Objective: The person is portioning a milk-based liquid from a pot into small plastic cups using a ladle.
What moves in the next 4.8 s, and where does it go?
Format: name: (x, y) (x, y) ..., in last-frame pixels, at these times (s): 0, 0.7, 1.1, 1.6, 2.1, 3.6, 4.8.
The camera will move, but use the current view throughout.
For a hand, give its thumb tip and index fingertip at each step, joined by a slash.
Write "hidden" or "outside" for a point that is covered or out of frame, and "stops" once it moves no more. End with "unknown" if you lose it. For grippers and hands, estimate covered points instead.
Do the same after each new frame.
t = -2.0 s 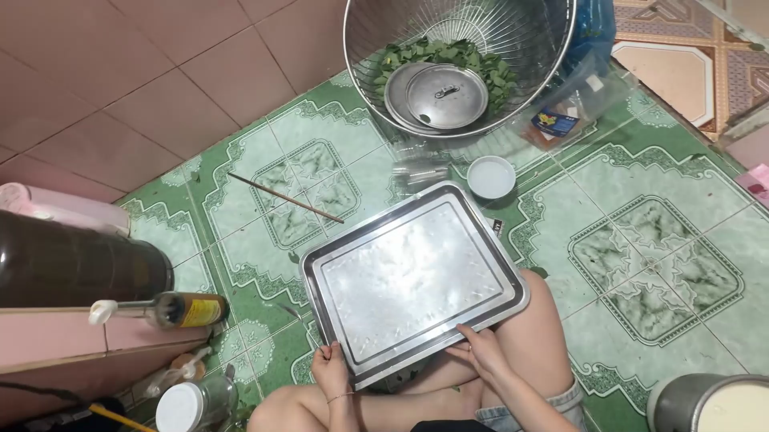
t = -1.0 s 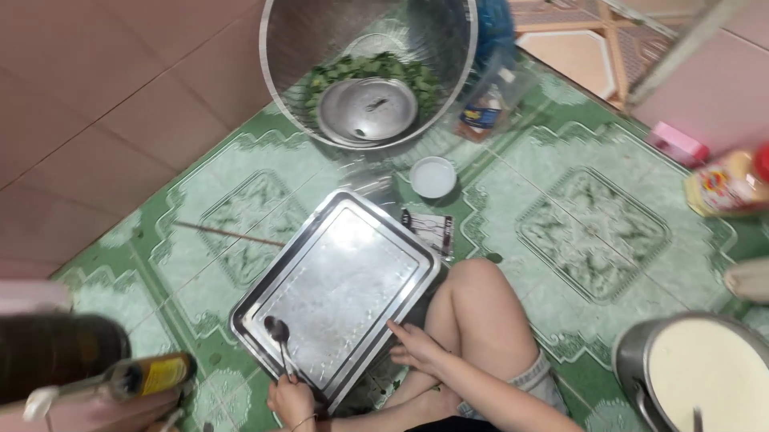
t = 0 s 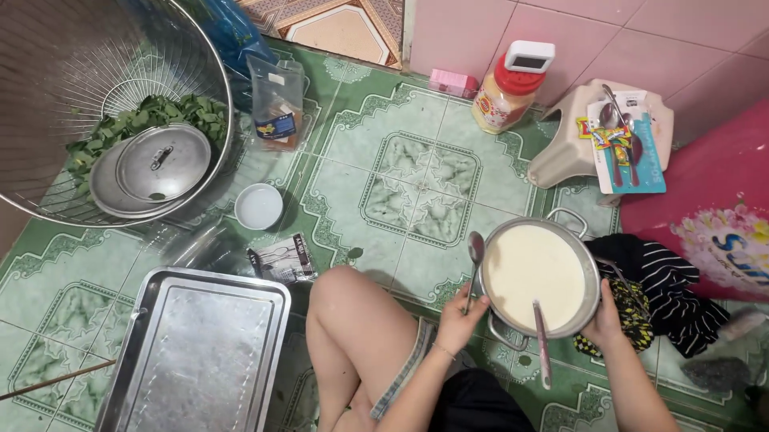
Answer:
metal spoon: (473, 270) (482, 268) (480, 265) (483, 263) (480, 258) (431, 263) (412, 240)
two-handled metal pot of milk: (540, 278) (535, 276) (534, 276) (532, 278) (526, 277) (521, 277) (492, 263)
left hand: (483, 300)/(474, 315) (491, 305)/(477, 316) (491, 300)/(475, 312) (487, 302)/(477, 313) (481, 298)/(471, 307) (443, 279)/(446, 272) (421, 257)/(430, 252)
right hand: (608, 278)/(573, 277) (605, 280)/(569, 277) (605, 283)/(568, 279) (599, 279)/(569, 282) (591, 279)/(562, 279) (551, 241)/(538, 257) (522, 235)/(512, 240)

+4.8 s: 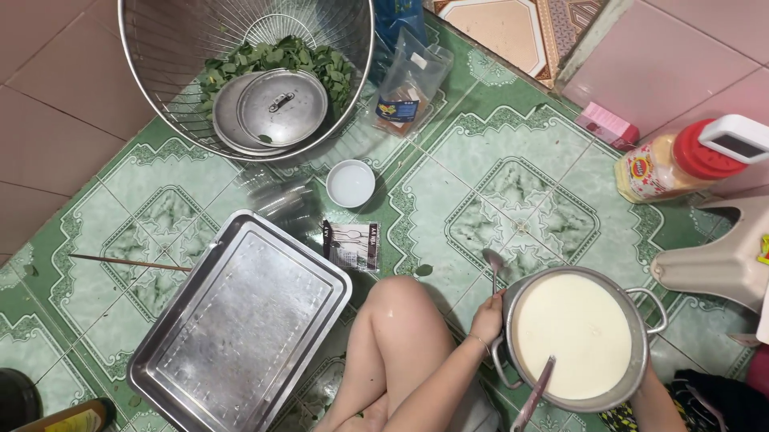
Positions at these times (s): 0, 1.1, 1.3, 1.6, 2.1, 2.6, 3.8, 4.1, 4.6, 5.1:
metal spoon: (494, 271) (404, 200) (398, 194) (395, 194) (333, 188) (566, 285) (514, 155) (513, 149) (529, 115) (548, 122)
two-handled metal pot of milk: (574, 338) (473, 225) (466, 216) (462, 216) (459, 199) (459, 199) (435, 217) (429, 213) (424, 192) (437, 196)
left hand: (497, 293)/(507, 292) (408, 214)/(419, 209) (401, 207)/(412, 204) (401, 209)/(409, 205) (360, 219)/(373, 215) (374, 286)/(378, 284) (367, 245)/(368, 259) (357, 238)/(358, 253) (336, 219)/(340, 241) (346, 219)/(348, 239)
right hand: (620, 321)/(602, 319) (516, 201)/(499, 209) (510, 194)/(494, 201) (505, 190)/(489, 196) (529, 249)/(519, 248) (544, 280)/(523, 288) (503, 170)/(498, 183) (503, 167)/(497, 178) (514, 137)/(506, 153) (530, 141)/(520, 156)

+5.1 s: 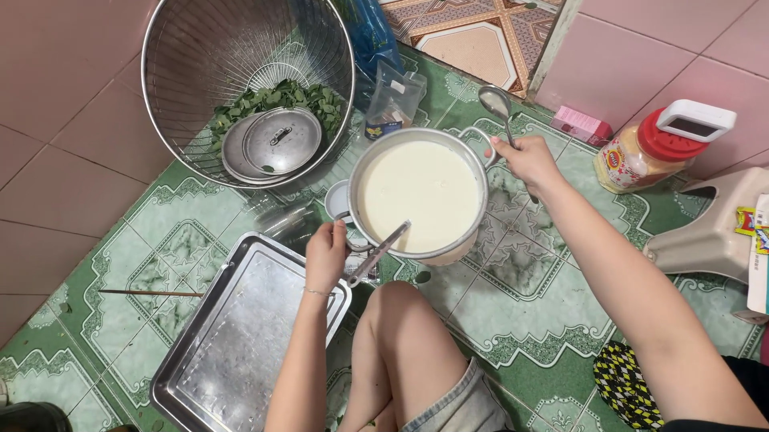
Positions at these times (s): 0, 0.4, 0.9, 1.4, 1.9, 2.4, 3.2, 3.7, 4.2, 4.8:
metal spoon: (505, 122) (505, 150) (501, 163) (495, 166) (496, 170) (505, 181) (532, 243) (503, 269) stops
two-handled metal pot of milk: (418, 194) (430, 212) (432, 221) (429, 225) stops
long-handled metal ladle: (380, 252) (380, 252) (380, 252) (380, 252) (380, 252) (415, 254) (397, 258) (394, 279) (404, 246) (377, 259)
left hand: (341, 219)/(345, 239) (363, 238)/(365, 253) (374, 250)/(374, 265) (375, 259)/(375, 273) (383, 268)/(373, 271) (404, 290)/(404, 266) (368, 306)/(370, 289) (369, 320)/(381, 294) (392, 293)/(394, 267) (360, 316)/(369, 288)
right hand: (492, 140)/(487, 154) (496, 165)/(491, 179) (491, 178)/(487, 189) (485, 180)/(482, 191) (486, 181)/(484, 192) (494, 189)/(486, 192) (512, 251)/(508, 244) (478, 271)/(480, 265) stops

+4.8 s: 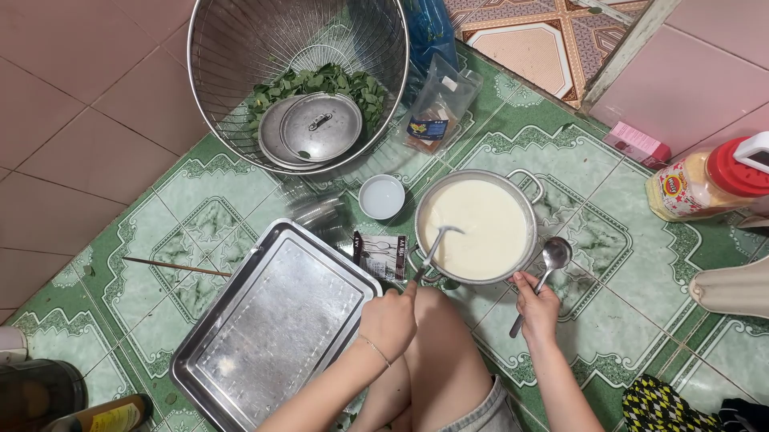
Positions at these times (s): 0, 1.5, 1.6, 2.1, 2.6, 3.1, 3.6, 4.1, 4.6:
metal spoon: (546, 276) (545, 272) (546, 273) (541, 275) (541, 275) (542, 273) (555, 280) (465, 295) (386, 260)
long-handled metal ladle: (430, 256) hidden hidden (455, 253) (448, 237) (447, 231) (458, 248) (446, 256) (446, 256)
left hand: (400, 309)/(409, 281) (430, 258)/(429, 256) (432, 257)/(430, 256) (439, 260)/(443, 260) (422, 252)/(426, 249) (421, 293)/(427, 262) (462, 315)/(457, 281) (443, 362)/(444, 338) (382, 328)/(380, 321)
right hand: (519, 276)/(517, 272) (519, 273)/(514, 274) (520, 273)/(514, 274) (518, 274)/(511, 275) (517, 274)/(510, 275) (519, 271)/(512, 273) (543, 282)/(537, 271) (461, 314)/(442, 312) (393, 285)/(391, 279)

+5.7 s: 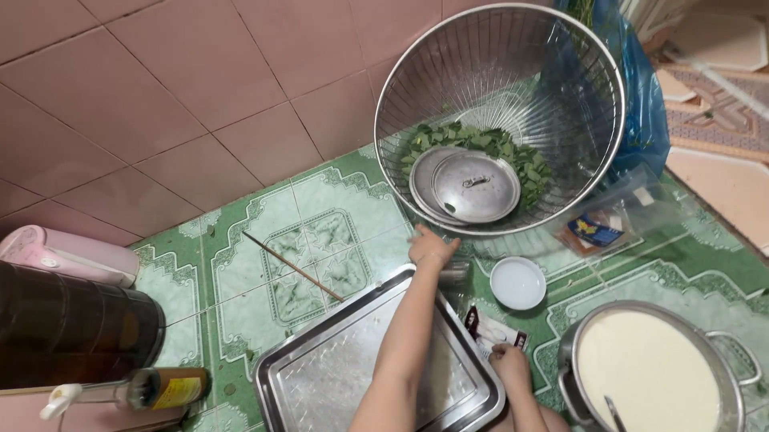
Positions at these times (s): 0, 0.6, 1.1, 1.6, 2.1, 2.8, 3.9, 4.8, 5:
stack of clear plastic cups: (442, 258) (458, 260) (450, 347) (433, 423) (428, 425) (431, 427) outside outside outside
left hand: (459, 244)/(413, 225) (459, 253)/(443, 225) (478, 390)/(455, 328) outside outside outside outside/(405, 429) outside outside
right hand: (493, 356)/(494, 349) (499, 344)/(501, 332) (460, 406)/(454, 359) outside/(435, 382) outside/(442, 389) outside/(435, 391) (451, 424)/(432, 402) (439, 428)/(427, 411) (432, 431)/(424, 416)

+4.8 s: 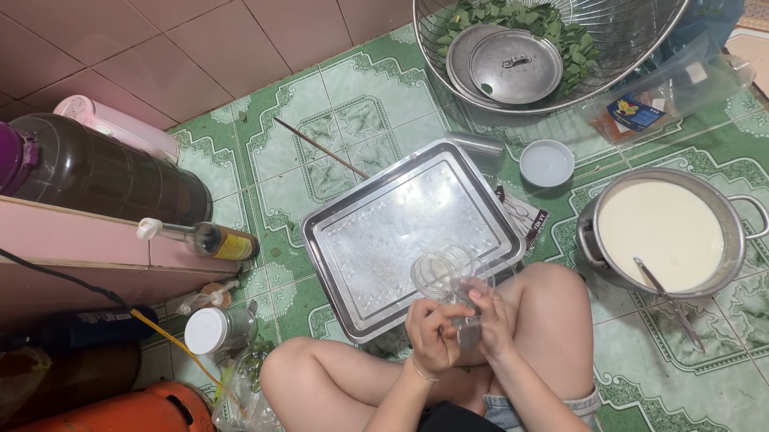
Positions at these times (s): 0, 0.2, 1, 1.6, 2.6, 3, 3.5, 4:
stack of clear plastic cups: (466, 310) (464, 311) (472, 311) (478, 310) (504, 237) (513, 270) (579, 425) (631, 401)
single clear plastic cup with lid: hidden hidden (431, 339) (425, 372) (436, 341) (485, 370) outside (555, 412)
left hand: (457, 320)/(448, 317) (450, 329)/(444, 324) (393, 280)/(411, 287) (397, 287)/(420, 300) (385, 302)/(396, 305) (453, 313)/(449, 324) outside (528, 365)/(527, 372)
right hand: (477, 293)/(464, 283) (471, 294)/(463, 284) (496, 278)/(469, 277) (503, 280)/(483, 277) (536, 210)/(505, 210) (539, 245)/(520, 241) outside/(587, 390) (633, 406)/(636, 399)

